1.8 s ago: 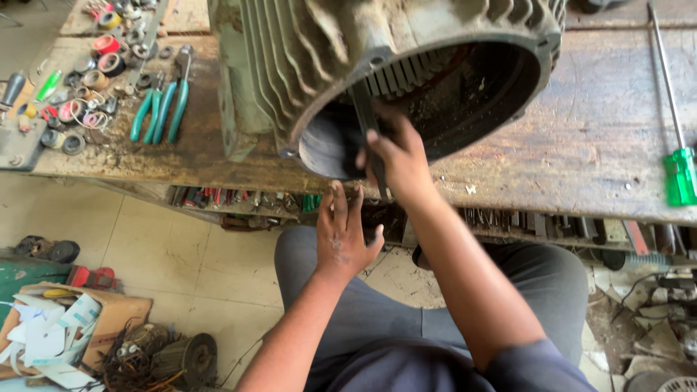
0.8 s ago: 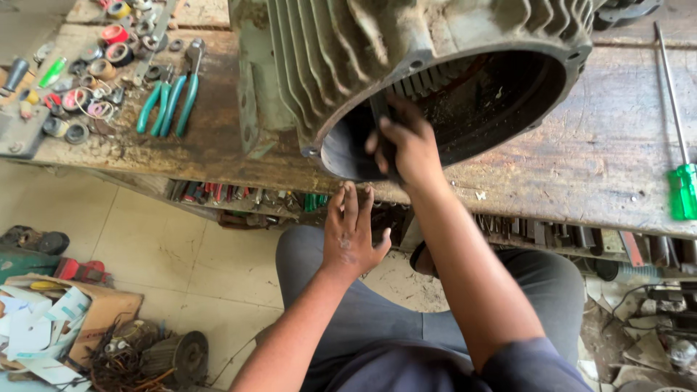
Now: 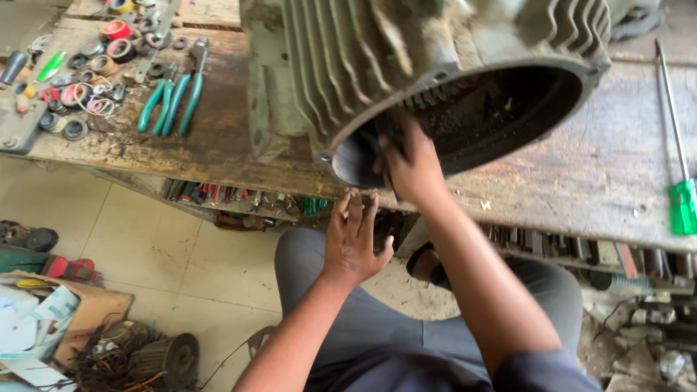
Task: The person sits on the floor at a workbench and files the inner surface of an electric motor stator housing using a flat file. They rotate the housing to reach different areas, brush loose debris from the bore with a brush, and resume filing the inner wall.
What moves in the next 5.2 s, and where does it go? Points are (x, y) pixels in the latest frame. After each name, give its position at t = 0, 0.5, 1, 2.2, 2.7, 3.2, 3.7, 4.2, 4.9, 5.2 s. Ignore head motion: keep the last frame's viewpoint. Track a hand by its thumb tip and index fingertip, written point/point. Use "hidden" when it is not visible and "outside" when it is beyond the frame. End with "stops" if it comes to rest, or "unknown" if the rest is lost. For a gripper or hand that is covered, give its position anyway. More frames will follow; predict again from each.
flat metal file blade: (386, 133) (388, 135) (390, 137) (382, 121) (381, 121) (380, 121) (408, 94) (390, 124) (446, 165) (481, 199)
left hand: (389, 236)/(374, 197) (388, 235)/(373, 195) (389, 232)/(375, 193) (387, 232)/(371, 193) (387, 234)/(369, 193) (388, 235)/(373, 194) (392, 234)/(375, 194) (392, 234)/(378, 195) (397, 239)/(378, 196) (449, 183)/(446, 157)
right hand: (383, 129)/(384, 99) (385, 140)/(387, 101) (391, 159)/(392, 117) (392, 175)/(390, 123) (399, 143)/(396, 112) (390, 164)/(390, 129) (408, 148)/(401, 113) (402, 175)/(401, 128) (497, 236)/(488, 188) (511, 259)/(513, 220)

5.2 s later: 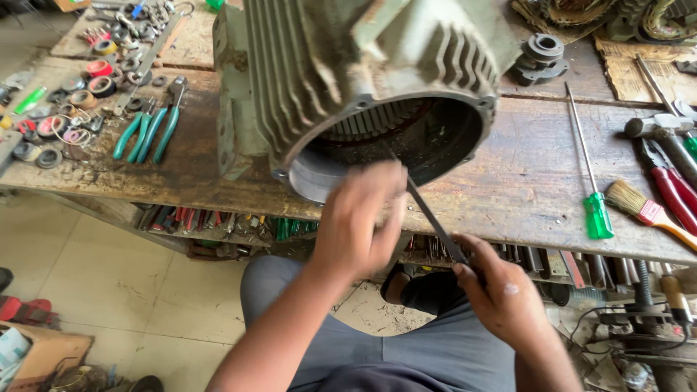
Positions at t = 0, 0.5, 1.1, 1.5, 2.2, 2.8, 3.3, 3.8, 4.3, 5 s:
flat metal file blade: (430, 216) (409, 247) (405, 239) (431, 238) (397, 200) (345, 148) (331, 128) (338, 146) (346, 167) (420, 211)
left hand: (396, 199)/(393, 177) (348, 12)/(340, 12) (330, 28)/(326, 26) (373, 187)/(371, 184) (371, 256)/(362, 256) (336, 229)/(335, 198) (337, 237)/(337, 207) (347, 236)/(347, 205) (311, 241)/(305, 218) (305, 177)/(261, 143)
right hand: (458, 268)/(459, 233) (445, 302)/(441, 271) (443, 294)/(435, 265) (461, 297)/(461, 269) (426, 260)/(422, 223) (364, 227)/(366, 176) (340, 185)/(339, 136) (351, 194)/(350, 143) (362, 221)/(357, 177) (460, 287)/(456, 242)

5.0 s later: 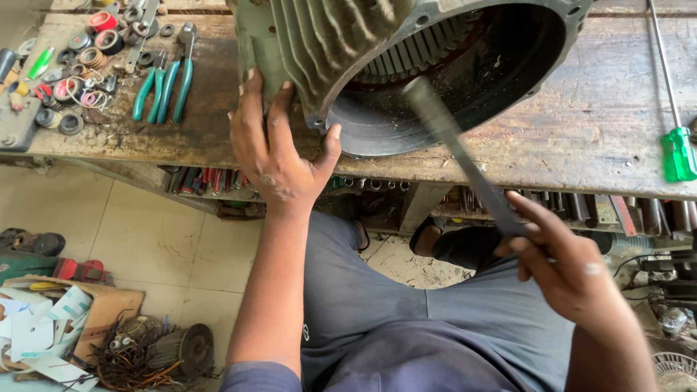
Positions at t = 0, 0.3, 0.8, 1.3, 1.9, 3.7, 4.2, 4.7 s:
finned green motor stator housing: (408, 54) (408, 54) (415, 33) (425, 24) (429, 21) (408, 12) outside outside
flat metal file blade: (463, 158) (477, 190) (580, 19) outside hidden hidden hidden hidden
left hand: (336, 124)/(284, 87) (332, 123)/(282, 89) (319, 111)/(264, 83) (314, 60)/(258, 13) (380, 85)/(329, 27) unknown
right hand: (508, 239)/(505, 190) (556, 222)/(558, 206) (552, 53)/(536, 46) (480, 72)/(505, 46) (489, 14)/outside (508, 26)/outside outside outside

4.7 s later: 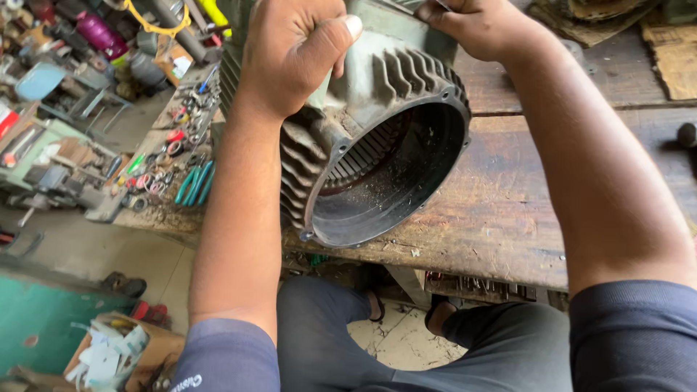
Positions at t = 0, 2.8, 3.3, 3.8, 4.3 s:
finned green motor stator housing: (348, 109) (398, 126) (333, 148) (359, 176) (351, 144)
left hand: (346, 26)/(327, 67) (310, 39)/(329, 76) (172, 150)/(195, 163) unknown
right hand: (421, 12)/(414, 13) (516, 55)/(521, 38) (433, 56)/(440, 45) (531, 139)/(540, 126) outside

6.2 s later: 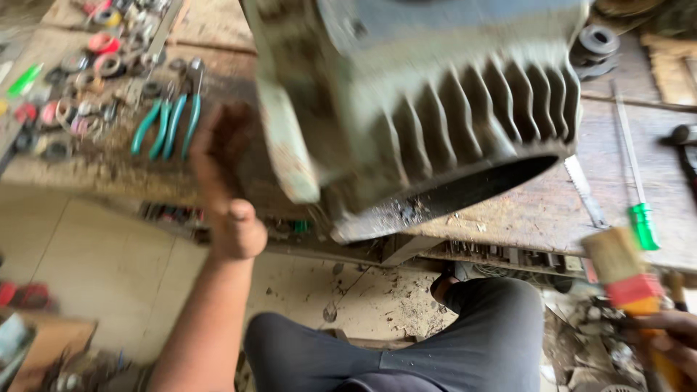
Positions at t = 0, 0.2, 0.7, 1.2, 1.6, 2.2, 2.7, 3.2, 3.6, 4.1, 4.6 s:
paint brush with orange handle: (634, 294) (527, 277) (451, 287) (463, 220) (474, 206) (454, 170) (467, 182) (489, 200) (436, 219) (411, 230) (423, 267)
left hand: (248, 212)/(221, 118) (288, 186)/(274, 56) (401, 200)/(445, 119) (385, 233)/(448, 199) (358, 214)/(402, 201) (317, 229)/(317, 220) (321, 228)/(311, 223) (331, 228)/(324, 222) (335, 226)/(325, 222) (343, 224)/(341, 224) (362, 226)/(425, 230)
right hand: (658, 319)/(665, 303) (578, 332)/(546, 308) (427, 292)/(437, 280) (439, 198)/(449, 180) (440, 179)/(443, 158) (415, 137)/(429, 113) (426, 169)/(441, 152) (451, 184)/(462, 168) (424, 207)/(425, 198) (407, 224)/(404, 210) (427, 272)/(417, 254)

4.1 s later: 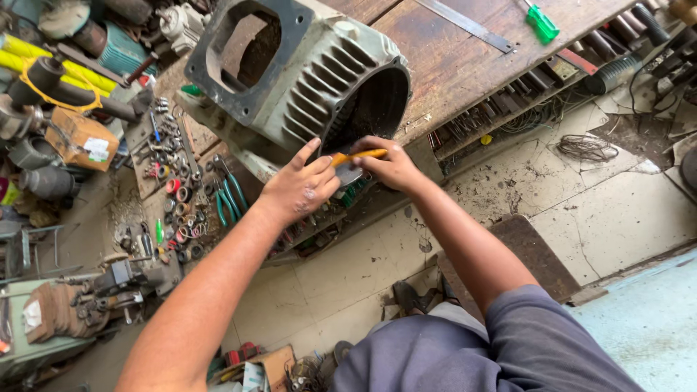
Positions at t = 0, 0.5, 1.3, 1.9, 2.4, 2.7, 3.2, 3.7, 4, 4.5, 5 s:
paint brush with orange handle: (348, 158) (369, 171) (373, 182) (374, 155) (368, 147) (360, 150) (380, 125) (379, 103) (377, 96) (401, 127) (413, 123)
left hand: (328, 181)/(327, 181) (331, 174)/(360, 151) (324, 173)/(352, 151) (320, 171)/(351, 149) (326, 173)/(352, 151) (327, 172)/(352, 151) (325, 170)/(352, 151) (324, 165)/(355, 143) (328, 165)/(355, 144) stops
right hand: (355, 155)/(351, 148) (389, 170)/(380, 165) (387, 170)/(380, 168) (374, 156)/(370, 150) (362, 146)/(357, 141) (358, 141)/(347, 137) (377, 124)/(377, 118) (375, 128)/(376, 116) (387, 118)/(382, 103) (419, 137)/(405, 113) (415, 143)/(408, 126)

